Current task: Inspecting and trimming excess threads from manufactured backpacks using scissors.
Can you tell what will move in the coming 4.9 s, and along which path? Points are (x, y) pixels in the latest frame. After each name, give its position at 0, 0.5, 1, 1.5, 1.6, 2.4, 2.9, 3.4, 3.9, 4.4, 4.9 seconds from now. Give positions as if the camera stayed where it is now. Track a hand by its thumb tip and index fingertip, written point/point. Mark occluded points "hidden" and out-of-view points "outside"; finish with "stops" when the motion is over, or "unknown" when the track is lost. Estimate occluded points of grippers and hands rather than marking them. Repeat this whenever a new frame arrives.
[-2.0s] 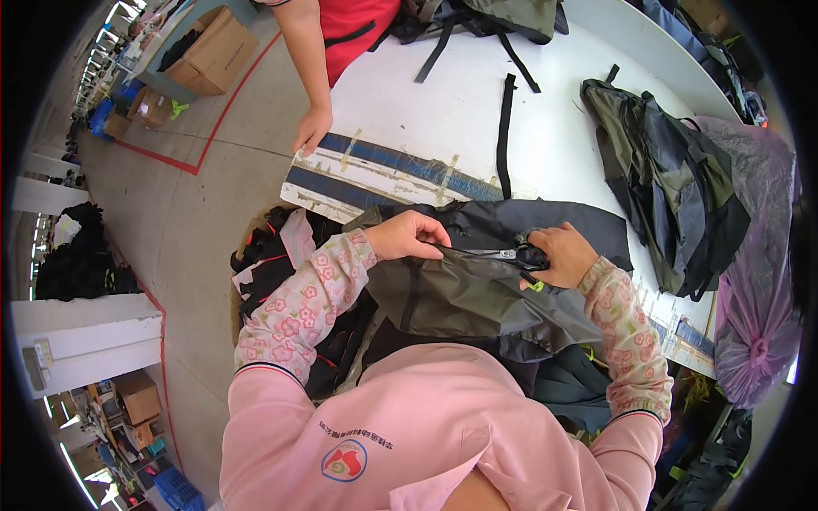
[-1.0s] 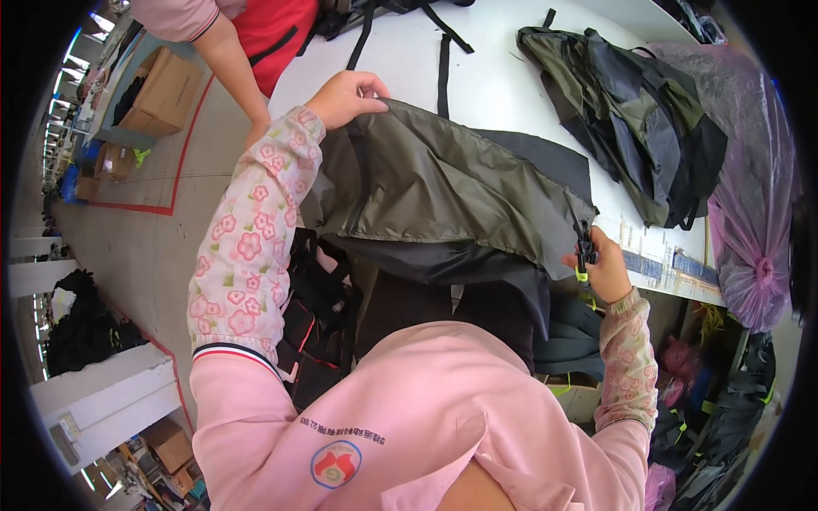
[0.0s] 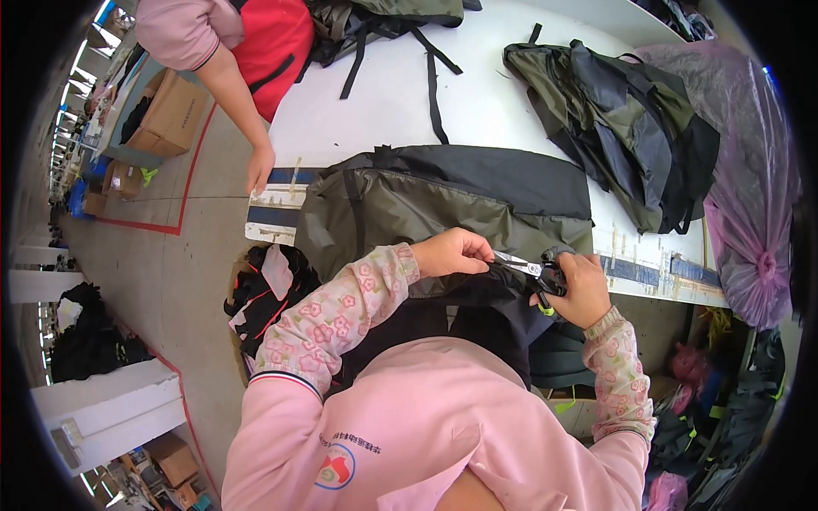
black-handled scissors: (537, 271) (538, 277) (538, 280) (559, 278) (557, 281) (647, 187) (649, 112) hidden (588, 320) (509, 244) (565, 227)
olive and black backpack: (447, 215) (446, 213) (449, 213) (448, 235) (438, 232) (333, 136) outside stops
olive and black backpack: (620, 132) (620, 132) (620, 132) (620, 132) (620, 132) (620, 132) (612, 108) (683, 148) (481, 227) (465, 250) (475, 268)
left hand: (488, 272)/(490, 268) (489, 275)/(494, 270) (488, 278)/(492, 274) (342, 202)/(340, 206) (310, 221)/(306, 235) (235, 18)/(253, 10) (431, 46)/(409, 37) (557, 64)/(557, 54) (382, 212)/(390, 202) (361, 238)/(350, 222) (395, 236)/(399, 224)
right hand: (539, 296)/(562, 272) (552, 301)/(573, 273) (547, 309)/(573, 284) (540, 301)/(562, 293) (537, 305)/(556, 297) (625, 190)/(645, 189) (646, 131)/(659, 129) unknown

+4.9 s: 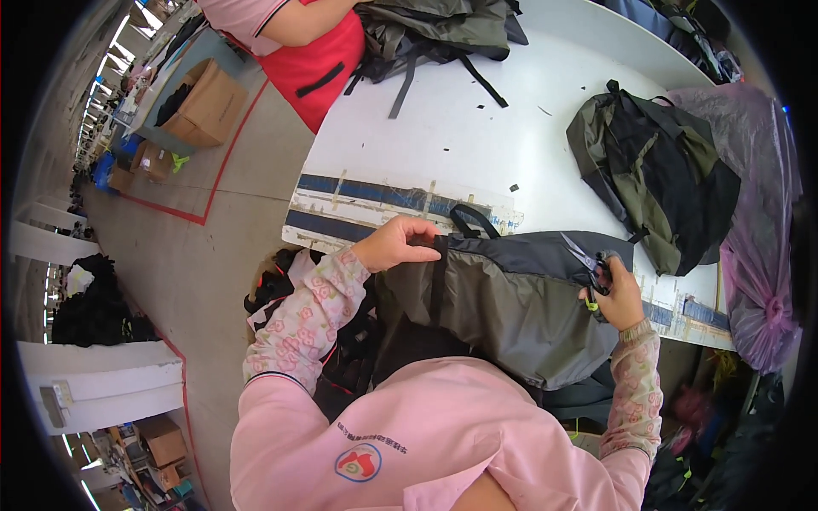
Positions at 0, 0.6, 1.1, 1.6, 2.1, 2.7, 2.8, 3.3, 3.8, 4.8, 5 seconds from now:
black-handled scissors: (592, 266) (509, 258) (518, 261) (589, 286) (625, 259) (607, 238) (618, 248) (610, 261) (632, 211) (708, 338) (624, 309)
olive and black backpack: (505, 296) (503, 310) (497, 308) (498, 287) (521, 217) (508, 211) (504, 219) (502, 220) (420, 6) outside outside
olive and black backpack: (654, 176) (654, 176) (654, 176) (654, 176) (654, 176) (654, 176) (654, 176) (654, 176) (652, 159) (513, 254) (467, 271)
left hand: (436, 259)/(441, 248) (453, 270)/(462, 260) (450, 269)/(458, 260) (415, 233)/(425, 224) (427, 205)/(424, 186) (397, 199)/(398, 193) (393, 201)/(396, 197) (389, 171)/(391, 177) (432, 31)/(420, 15) (418, 138)/(429, 134) (438, 171)/(436, 154)
right hand: (585, 293)/(602, 273) (521, 290)/(539, 254) (527, 287)/(555, 266) (587, 298)/(599, 285) (611, 268)/(624, 259) (597, 251)/(603, 239) (603, 259)/(610, 246) (594, 267)/(606, 256) (635, 232)/(649, 224) (701, 336)/(697, 332) (615, 325)/(626, 322)

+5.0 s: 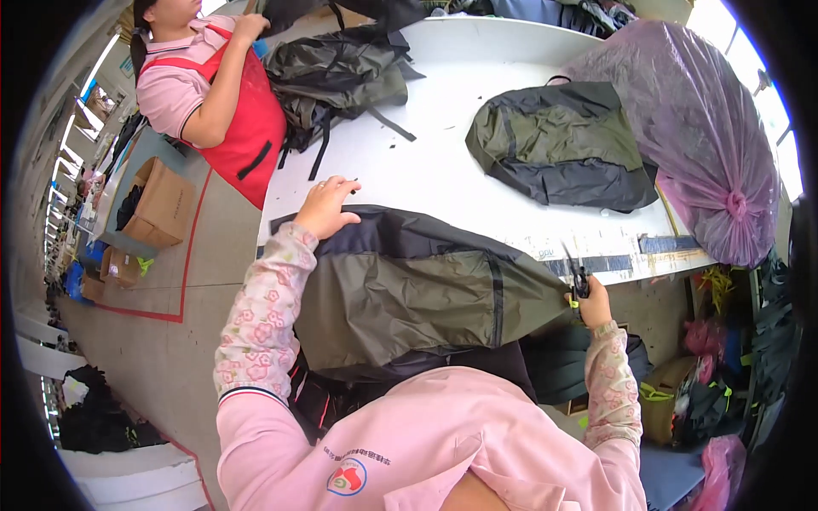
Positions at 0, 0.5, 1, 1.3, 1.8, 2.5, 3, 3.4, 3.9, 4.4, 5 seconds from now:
black-handled scissors: (578, 277) (523, 243) (553, 233) (546, 241) (533, 285) (544, 285) (537, 292) (536, 298) (535, 305) (525, 292) (526, 299)
olive and black backpack: (415, 291) (425, 288) (426, 291) (433, 299) (418, 268) (421, 278) (422, 277) (421, 278) (418, 279) (410, 294) (401, 289)
left hand: (365, 213)/(360, 199) (364, 276)/(362, 260) (366, 270)/(361, 262) (367, 266)/(367, 261) (445, 298)/(449, 280) (488, 298)/(495, 286) (494, 303)/(499, 293) (493, 307)/(497, 298) (493, 312)/(500, 305) (310, 305)/(310, 312) (332, 321)/(326, 321)
right hand: (576, 294)/(584, 287) (523, 256)/(526, 244) (542, 253)/(550, 247) (543, 258)/(547, 249) (541, 295)/(537, 278) (544, 312)/(566, 284) (545, 318)/(561, 288) (548, 322)/(566, 297) (547, 325)/(565, 305) (514, 318)/(521, 309) (529, 312)/(538, 300)

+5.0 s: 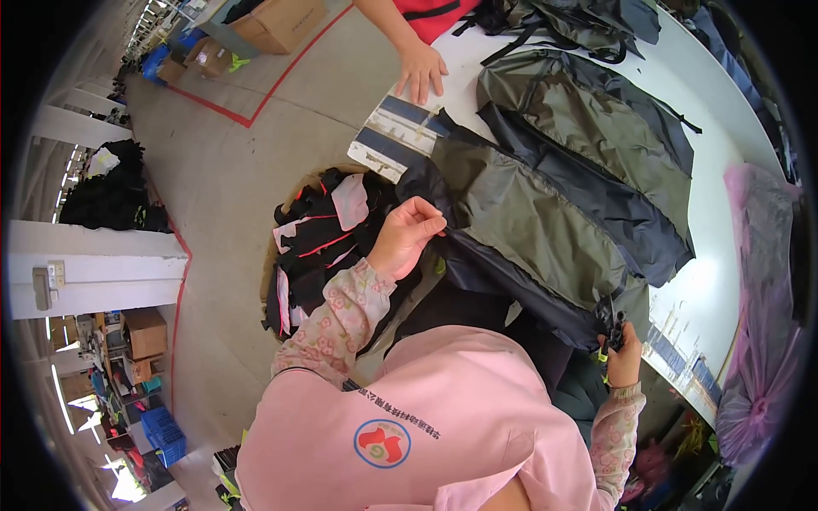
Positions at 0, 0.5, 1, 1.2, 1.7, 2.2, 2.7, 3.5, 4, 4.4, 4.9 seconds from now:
black-handled scissors: (611, 326) (608, 320) hidden (719, 86) (623, 240) (620, 248) (628, 249) (631, 197) (574, 157) (573, 158) (590, 151)
olive and black backpack: (530, 236) (541, 231) (648, 9) outside stops
olive and black backpack: (601, 147) (601, 147) (601, 147) (601, 147) (592, 158) (582, 166) (558, 210) (553, 218) stops
left hand: (441, 221)/(433, 216) (449, 186)/(446, 173) unknown
right hand: (605, 338)/(619, 336) (599, 336)/(615, 336) (748, 100)/(754, 111) (698, 85)/(711, 92) (636, 257)/(645, 250) (632, 262)/(639, 253) (628, 265)/(637, 255) (622, 216)/(637, 205) (574, 191)/(598, 160) (575, 190)/(600, 171) (578, 180)/(607, 175)

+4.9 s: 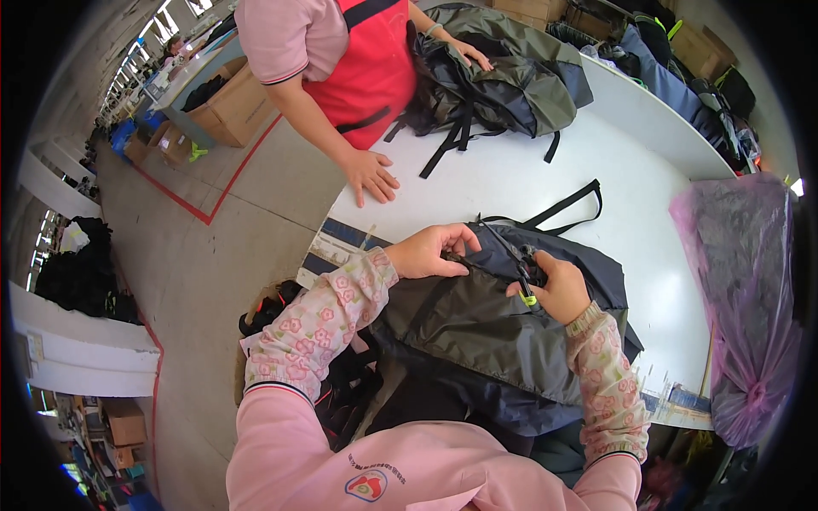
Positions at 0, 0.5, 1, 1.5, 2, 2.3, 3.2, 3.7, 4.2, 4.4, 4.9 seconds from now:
black-handled scissors: (520, 259) (507, 252) (623, 344) (567, 389) (571, 384) (567, 383) (561, 370) (596, 351) (648, 385) (656, 392) (567, 308)
olive and black backpack: (498, 322) (506, 331) (505, 313) (512, 311) (513, 315) (511, 314) (493, 318) (503, 307) (468, 149) (510, 120) (510, 120)
olive and black backpack: hidden hidden hidden hidden hidden hidden hidden hidden (556, 305) (556, 305) (525, 295)
left hand: (467, 275)/(477, 255) (476, 285)/(491, 247) (464, 209)/(463, 194) (524, 383)/(537, 373) (531, 379)/(534, 371) (531, 381)/(531, 374) (393, 336)/(393, 320) (396, 229)/(397, 223) (414, 20)/(409, 14) (531, 169)/(529, 156) (433, 281)/(430, 254)
right hand: (509, 293)/(539, 277) (491, 272)/(506, 260) (598, 356)/(609, 353) (566, 398)/(577, 390) (568, 406)/(594, 385) (566, 406)/(590, 385) (543, 387)/(567, 373) (577, 366)/(600, 363) (629, 392)/(640, 394) (636, 397)/(649, 401) (577, 326)/(584, 309)

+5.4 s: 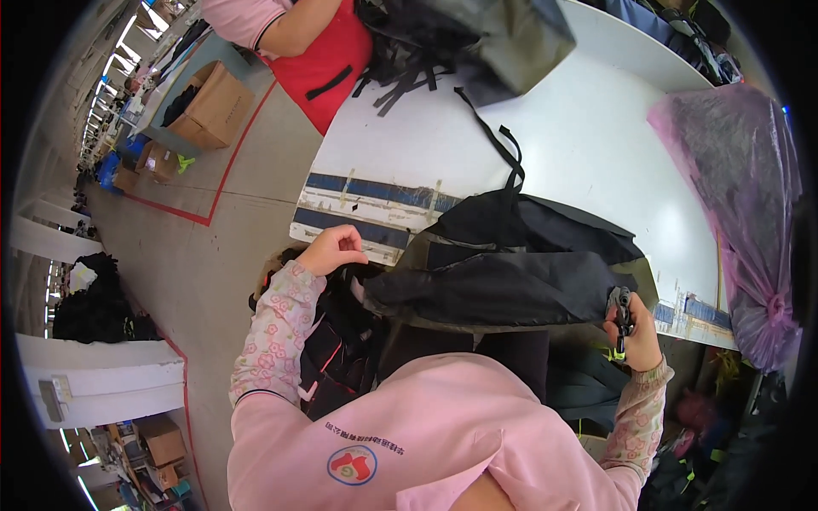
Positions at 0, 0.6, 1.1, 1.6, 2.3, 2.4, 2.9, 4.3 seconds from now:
black-handled scissors: (621, 309) (662, 334) (611, 318) (607, 312) (496, 269) (488, 272) (482, 279) (574, 302)
olive and black backpack: (505, 271) (454, 308) (495, 302) (487, 309) (472, 310) (470, 309) (469, 313) (474, 213)
left hand: (370, 263)/(361, 252) (340, 245)/(348, 233) (424, 284)/(424, 266) (416, 293)/(409, 276) (431, 275)/(432, 261) (431, 276)/(433, 262) (437, 283)/(438, 268) (479, 268)/(485, 252)
right hand: (612, 326)/(617, 314) (629, 346)/(641, 333) (600, 325)/(608, 320) (598, 320)/(605, 314) (497, 308)/(528, 277) (495, 310)/(524, 274) (487, 316)/(512, 276) (561, 316)/(579, 305)

